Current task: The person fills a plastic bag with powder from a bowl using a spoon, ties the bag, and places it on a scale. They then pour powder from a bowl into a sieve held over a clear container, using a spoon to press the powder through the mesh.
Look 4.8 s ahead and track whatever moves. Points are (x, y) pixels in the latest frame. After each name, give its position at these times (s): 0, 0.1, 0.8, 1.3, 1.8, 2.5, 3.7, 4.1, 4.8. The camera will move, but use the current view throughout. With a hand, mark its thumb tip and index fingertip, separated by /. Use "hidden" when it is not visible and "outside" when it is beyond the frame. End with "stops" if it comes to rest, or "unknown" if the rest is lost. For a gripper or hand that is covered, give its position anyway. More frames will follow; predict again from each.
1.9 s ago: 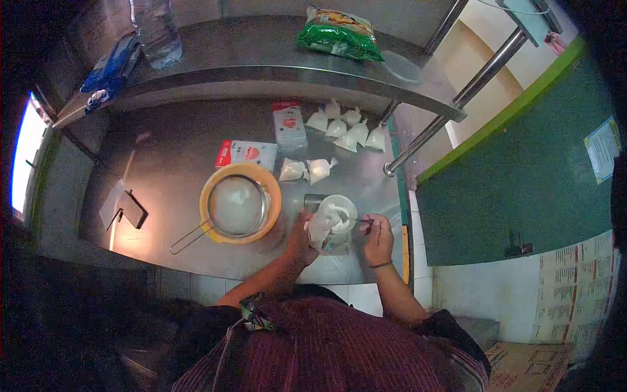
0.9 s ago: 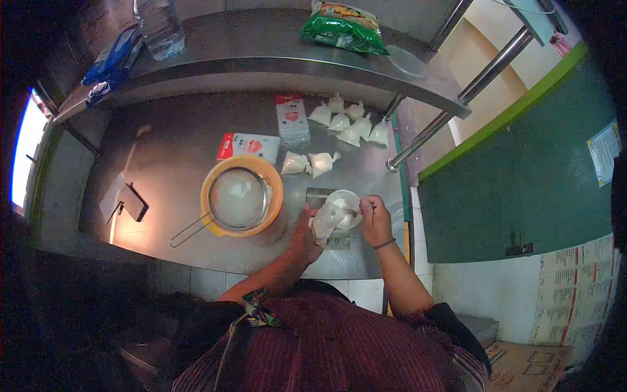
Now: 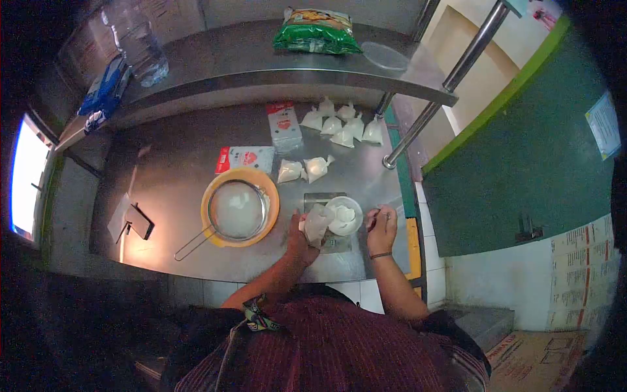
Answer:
small clear plastic bag of powder: (315, 224) (314, 224) (317, 222) (313, 222) (319, 218) (322, 215) (294, 236) (287, 246) (278, 254)
metal spoon: (361, 216) (360, 216) (354, 220) (365, 210) (361, 206) (336, 215) (350, 217) stops
left hand: (293, 208)/(314, 210) (293, 207)/(313, 210) (295, 208)/(315, 211) (293, 208)/(310, 210) (314, 214)/(318, 208) (293, 193)/(319, 198) (266, 220)/(296, 217) (258, 230)/(288, 227) (254, 230)/(278, 233)
right hand: (385, 206)/(378, 206) (382, 208)/(374, 208) (378, 213)/(372, 212) (396, 203)/(390, 201) (397, 190)/(390, 190) (354, 209)/(349, 209) (376, 208)/(369, 208) (379, 222)/(375, 223) (289, 252)/(286, 255)

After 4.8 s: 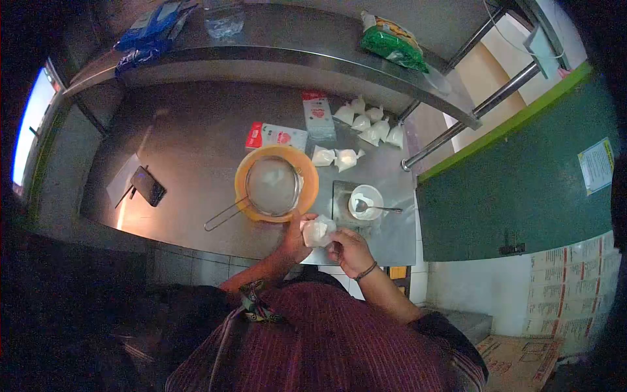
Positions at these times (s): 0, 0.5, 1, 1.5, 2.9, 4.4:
small clear plastic bag of powder: (317, 232) (313, 238) (314, 243) (314, 245) (306, 250) (300, 249)
left hand: (292, 207)/(314, 213) (297, 230)/(297, 234) (308, 235)/(307, 234) (304, 235)/(304, 228) (305, 274)/(317, 247) (290, 238)/(295, 238)
right hand: (334, 230)/(330, 233) (322, 237)/(321, 239) (323, 240)/(323, 241) (327, 239)/(328, 241) (316, 250)/(303, 238) (307, 247)/(311, 243)

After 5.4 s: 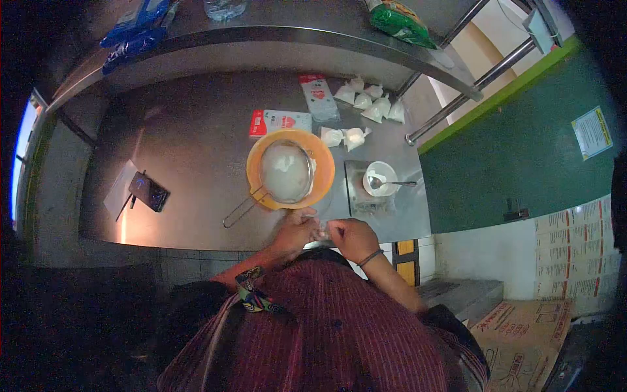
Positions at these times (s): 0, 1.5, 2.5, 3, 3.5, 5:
small clear plastic bag of powder: (321, 232) (329, 217) (358, 216) (363, 220) (353, 223) (351, 219)
left hand: (316, 219)/(316, 211) (330, 230)/(323, 213) (359, 231)/(351, 209) (361, 203)/(363, 205) (339, 197)/(350, 202) (327, 196)/(345, 200)
right hand: (331, 229)/(333, 229) (335, 226)/(342, 213) (383, 208)/(373, 202) (385, 211)/(366, 206) (375, 215)/(365, 211) (369, 214)/(370, 200)

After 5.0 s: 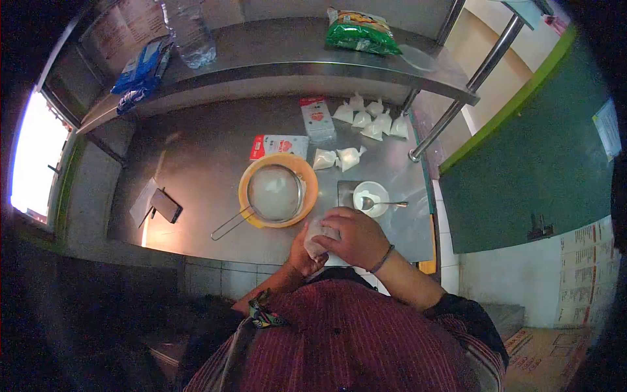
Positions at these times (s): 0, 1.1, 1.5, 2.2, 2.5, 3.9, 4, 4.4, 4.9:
small clear plastic bag of powder: (317, 240) (302, 250) (300, 246) (282, 249) (272, 252) (259, 250) (256, 250) (261, 246) (262, 245)
metal spoon: (383, 203) (382, 201) (379, 203) (311, 193) (295, 200) (283, 201) stops
small translucent plastic bowl: (370, 199) (370, 199) (370, 199) (370, 199) (370, 199) (314, 168) stops
left hand: (303, 218)/(323, 221) (293, 235)/(305, 235) (291, 228)/(304, 228) (273, 234)/(287, 236) (274, 244)/(280, 240) (252, 237)/(266, 233) (249, 238)/(263, 233) (249, 233)/(268, 230) (252, 234)/(270, 231)
right hand: (320, 237)/(327, 223) (393, 197)/(387, 196) (382, 208)/(379, 203) (347, 182)/(336, 183) (314, 192)/(313, 190) (329, 170)/(337, 175) stops

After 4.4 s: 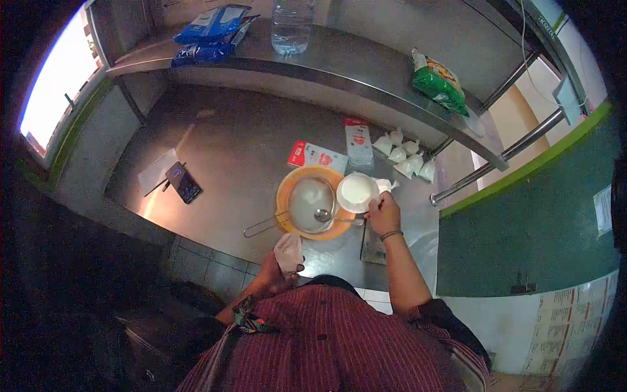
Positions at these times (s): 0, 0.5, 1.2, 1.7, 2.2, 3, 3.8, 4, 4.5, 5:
small clear plastic bag of powder: (288, 253) (291, 251) (292, 253) (308, 245) (313, 229) (316, 223) (327, 220) stops
small translucent plastic bowl: (358, 193) (358, 191) (358, 191) (359, 190) (356, 194) (363, 190) (345, 172) stops
left hand: (279, 237)/(298, 238) (285, 239)/(300, 240) (289, 241)/(301, 242) (289, 235)/(308, 234) (315, 253)/(317, 235) (300, 207)/(324, 208) (318, 204)/(335, 210) (317, 202)/(337, 208) (315, 197)/(337, 203) (317, 195)/(337, 202)
right hand: (373, 196)/(376, 201) (373, 195)/(378, 200) (372, 198)/(377, 201) (373, 197)/(378, 201) (371, 199)/(377, 203) (376, 198)/(380, 202) (363, 181)/(368, 186) (365, 182)/(370, 187) (367, 184)/(374, 190) (370, 182)/(376, 188)

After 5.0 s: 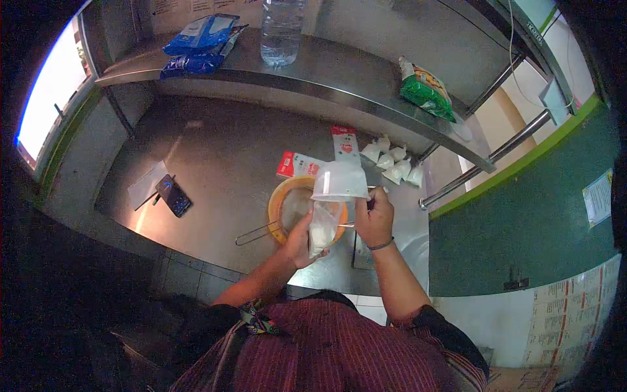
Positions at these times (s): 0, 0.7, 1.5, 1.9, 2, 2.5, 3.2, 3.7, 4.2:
small clear plastic bag of powder: (322, 228) (324, 230) (323, 228) (318, 222) (317, 221) (314, 224) stops
small translucent plastic bowl: (340, 182) (343, 186) (341, 180) (340, 176) (349, 175) (331, 176) (323, 180) (326, 185) (327, 189)
left hand: (309, 206)/(329, 212) (310, 204)/(331, 213) (308, 205)/(329, 212) (303, 204)/(324, 209) (302, 204)/(323, 209) (300, 203)/(322, 208) (300, 199)/(322, 207) stops
right hand: (361, 192)/(367, 198) (363, 190)/(368, 196) (359, 190)/(367, 199) (354, 186)/(363, 194) (357, 186)/(362, 194) (347, 189)/(356, 195) (338, 190)/(346, 190) (342, 190)/(347, 184) (342, 191)/(348, 190)

